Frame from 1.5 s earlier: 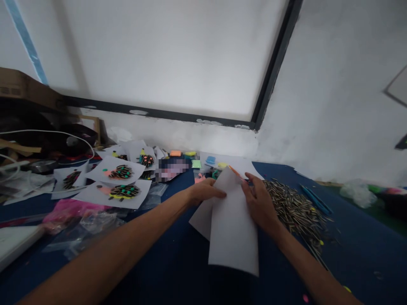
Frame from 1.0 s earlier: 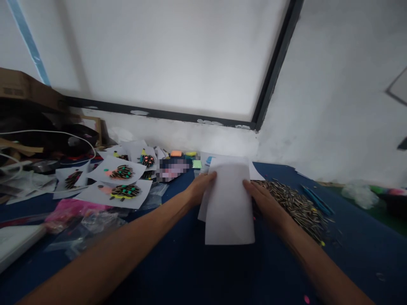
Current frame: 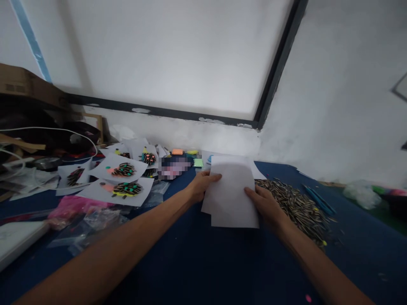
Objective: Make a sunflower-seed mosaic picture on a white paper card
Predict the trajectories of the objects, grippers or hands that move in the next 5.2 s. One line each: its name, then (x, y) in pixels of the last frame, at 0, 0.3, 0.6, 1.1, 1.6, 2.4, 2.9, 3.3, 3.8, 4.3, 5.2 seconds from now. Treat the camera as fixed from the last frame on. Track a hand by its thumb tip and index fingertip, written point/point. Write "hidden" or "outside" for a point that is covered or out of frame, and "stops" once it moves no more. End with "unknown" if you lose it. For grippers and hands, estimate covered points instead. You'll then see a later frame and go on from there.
stack of white paper sheets: (232, 193) (229, 198) (227, 204) (240, 198) (230, 184) (228, 181) (224, 180) (225, 179) (226, 201) (227, 204) (225, 192)
left hand: (223, 176)/(223, 175) (223, 180)/(223, 180) (221, 176)/(219, 177) (233, 185)/(232, 185) (221, 176)/(224, 176) (221, 180)/(219, 177) (219, 172)/(218, 173) (218, 171)/(216, 173) (224, 184)/(222, 184) (224, 187)/(222, 188) (220, 180)/(220, 179)
right hand: (241, 188)/(237, 188) (245, 183)/(242, 191) (242, 188)/(242, 194) (255, 181)/(252, 190) (245, 182)/(240, 191) (241, 186)/(238, 191) (232, 196)/(233, 204) (233, 197)/(235, 204) (241, 185)/(239, 189) (248, 180)/(248, 189) (244, 182)/(242, 190)

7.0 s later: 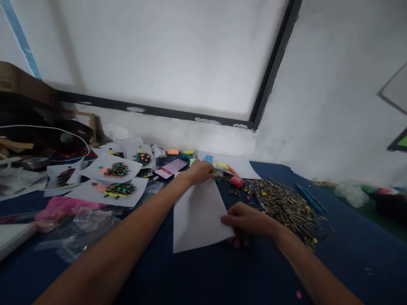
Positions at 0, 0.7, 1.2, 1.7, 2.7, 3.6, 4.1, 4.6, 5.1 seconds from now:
stack of white paper sheets: (200, 213) (203, 212) (200, 217) (244, 170) (245, 159) (254, 160) (212, 207) (204, 222) (200, 220)
left hand: (216, 175)/(209, 178) (218, 168)/(207, 172) (222, 170)/(209, 173) (236, 159)/(232, 163) unknown
right hand: (219, 220)/(226, 235) (227, 227)/(238, 234) (232, 196)/(231, 202) (245, 183)/(250, 183) (250, 178)/(252, 177) (277, 172)/(280, 178) (243, 183)/(246, 192) (245, 186)/(239, 185) (239, 195)/(229, 193)

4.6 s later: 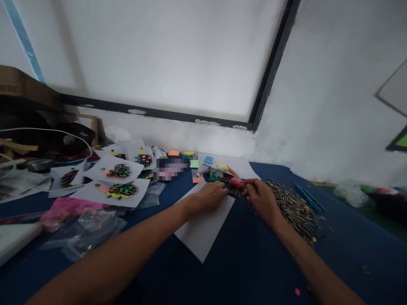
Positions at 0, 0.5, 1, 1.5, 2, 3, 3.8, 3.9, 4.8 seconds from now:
stack of white paper sheets: (205, 222) (201, 220) (199, 219) (199, 219) (198, 219) (194, 216) (203, 212) stops
slim metal craft knife: hidden (309, 251) (309, 251) (306, 239) (304, 226) (259, 203) (253, 209) (254, 208) (254, 216)
left hand: (220, 194)/(223, 197) (216, 194)/(216, 197) (224, 198)/(221, 197) (225, 198)/(223, 197) (236, 216)/(228, 194) (228, 205)/(226, 194) (239, 219)/(231, 196) (238, 223)/(235, 198) (236, 217)/(229, 192)
right hand: (244, 186)/(239, 185) (238, 195)/(229, 193) (244, 202)/(239, 201) (295, 231)/(296, 234) (301, 229)/(307, 239) (249, 193)/(251, 199) (257, 208)/(254, 213) (256, 208)/(256, 214) (256, 216)/(258, 223)

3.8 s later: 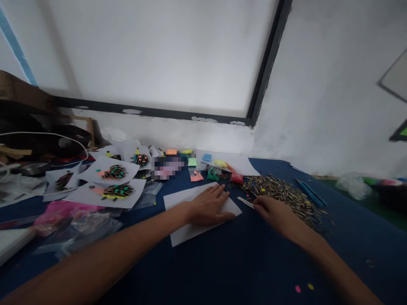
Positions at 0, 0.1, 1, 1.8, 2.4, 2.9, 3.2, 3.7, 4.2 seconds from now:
stack of white paper sheets: (201, 211) (202, 209) (201, 208) (201, 205) (201, 205) (201, 204) (202, 205) (202, 202) (202, 201)
slim metal craft knife: (252, 206) (253, 205) (253, 214) (251, 216) (253, 215) (253, 214) (253, 218) stops
left hand: (237, 217)/(230, 193) (236, 221)/(234, 196) (234, 214)/(227, 189) (231, 211)/(238, 204) (229, 213)/(239, 205) (228, 215)/(236, 206) (228, 214)/(239, 205) (231, 214)/(240, 208) (232, 216)/(240, 215)
right hand: (256, 205)/(253, 210) (255, 205)/(255, 211) (255, 213)/(257, 220) (253, 215)/(250, 219) (257, 215)/(254, 218) (259, 214)/(256, 217) (257, 216)/(253, 219) (258, 216)/(253, 218) (256, 218)/(252, 221)

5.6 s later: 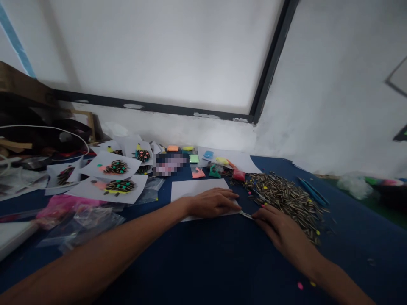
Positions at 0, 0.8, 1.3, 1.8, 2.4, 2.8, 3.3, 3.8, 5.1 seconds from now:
slim metal craft knife: (251, 216) (246, 217) (243, 218) (241, 219) (241, 212) (242, 214) (240, 215) (237, 217) (237, 213)
left hand: (233, 211)/(243, 211) (229, 208)/(243, 210) (229, 206)/(242, 202) (228, 206)/(242, 201) (223, 196)/(233, 194) (225, 203)/(235, 198) (225, 204)/(235, 199) (225, 204)/(236, 199) (224, 203)/(230, 193)
right hand: (257, 217)/(252, 222) (251, 218)/(247, 224) (249, 219)/(244, 224) (247, 220)/(242, 224) (245, 212)/(240, 215) (247, 215)/(243, 218) (246, 217)/(241, 220) (243, 218)/(238, 223) (243, 214)/(238, 217)

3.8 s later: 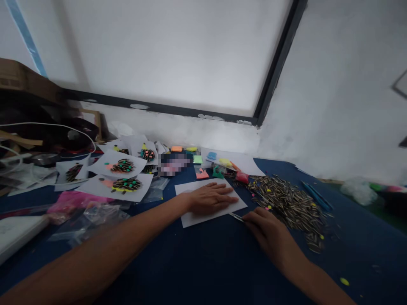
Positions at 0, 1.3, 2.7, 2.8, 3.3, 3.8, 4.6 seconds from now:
stack of white paper sheets: (209, 201) (208, 201) (210, 201) (210, 201) (216, 202) (218, 205) hidden
left hand: (228, 205)/(239, 201) (227, 205)/(234, 195) (220, 221)/(233, 199) (220, 221)/(233, 199) (226, 195)/(233, 184) (229, 205)/(236, 197) unknown

